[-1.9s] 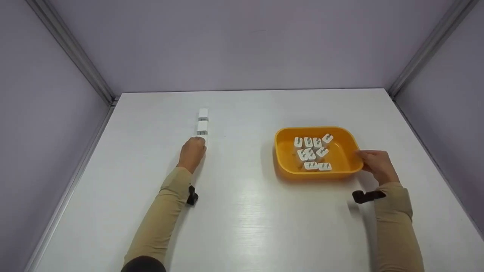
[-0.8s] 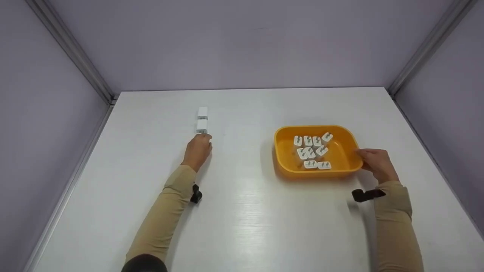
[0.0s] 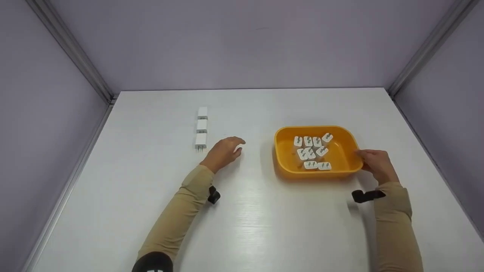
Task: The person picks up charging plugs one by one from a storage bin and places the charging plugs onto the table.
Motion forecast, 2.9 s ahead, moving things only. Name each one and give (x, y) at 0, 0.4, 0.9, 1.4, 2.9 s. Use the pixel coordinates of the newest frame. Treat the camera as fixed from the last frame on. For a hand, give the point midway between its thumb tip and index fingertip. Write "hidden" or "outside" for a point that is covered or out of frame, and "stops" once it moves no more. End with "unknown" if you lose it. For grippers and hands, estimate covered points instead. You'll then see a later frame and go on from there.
left hand: (244, 145) (260, 147) (283, 151) (296, 152) (303, 153)

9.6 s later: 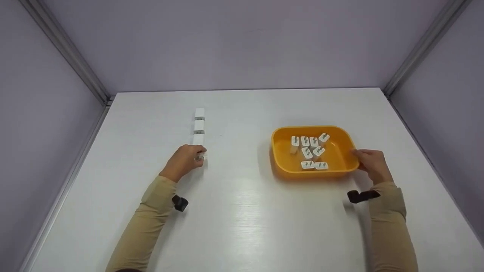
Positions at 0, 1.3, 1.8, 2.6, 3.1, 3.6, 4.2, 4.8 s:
left hand: (205, 155) (200, 159) (200, 159) (200, 157) (201, 155) (213, 155) (238, 153) (270, 156)

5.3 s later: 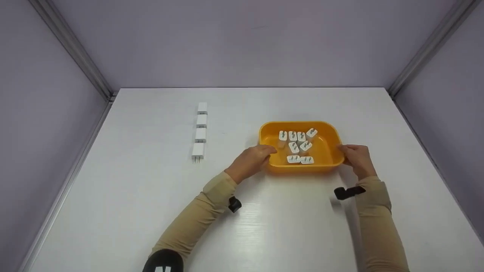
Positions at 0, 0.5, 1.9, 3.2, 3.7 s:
white charging plug: (293, 159) (293, 159) (296, 159) (291, 153) (284, 148)
left hand: (273, 153) (287, 156) (295, 160) (290, 153) (285, 146)

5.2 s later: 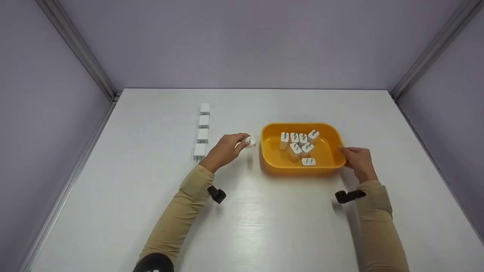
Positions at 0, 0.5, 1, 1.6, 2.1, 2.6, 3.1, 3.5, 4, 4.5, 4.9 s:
white charging plug: (250, 141) (235, 153) (220, 158) (206, 163) (200, 165) (199, 166) stops
left hand: (251, 141) (237, 151) (222, 156) (208, 163) (202, 164) (200, 165) (198, 169) stops

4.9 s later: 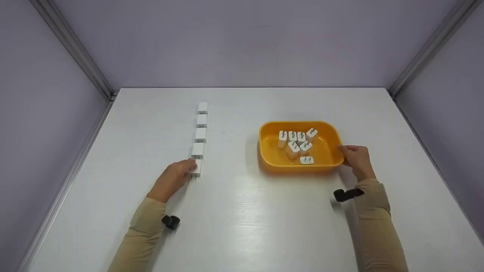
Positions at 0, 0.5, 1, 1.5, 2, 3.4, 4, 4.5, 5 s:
left hand: (195, 169) (207, 168) (221, 170) (242, 173) (253, 173) (286, 169) (295, 164) (303, 158) (306, 157)

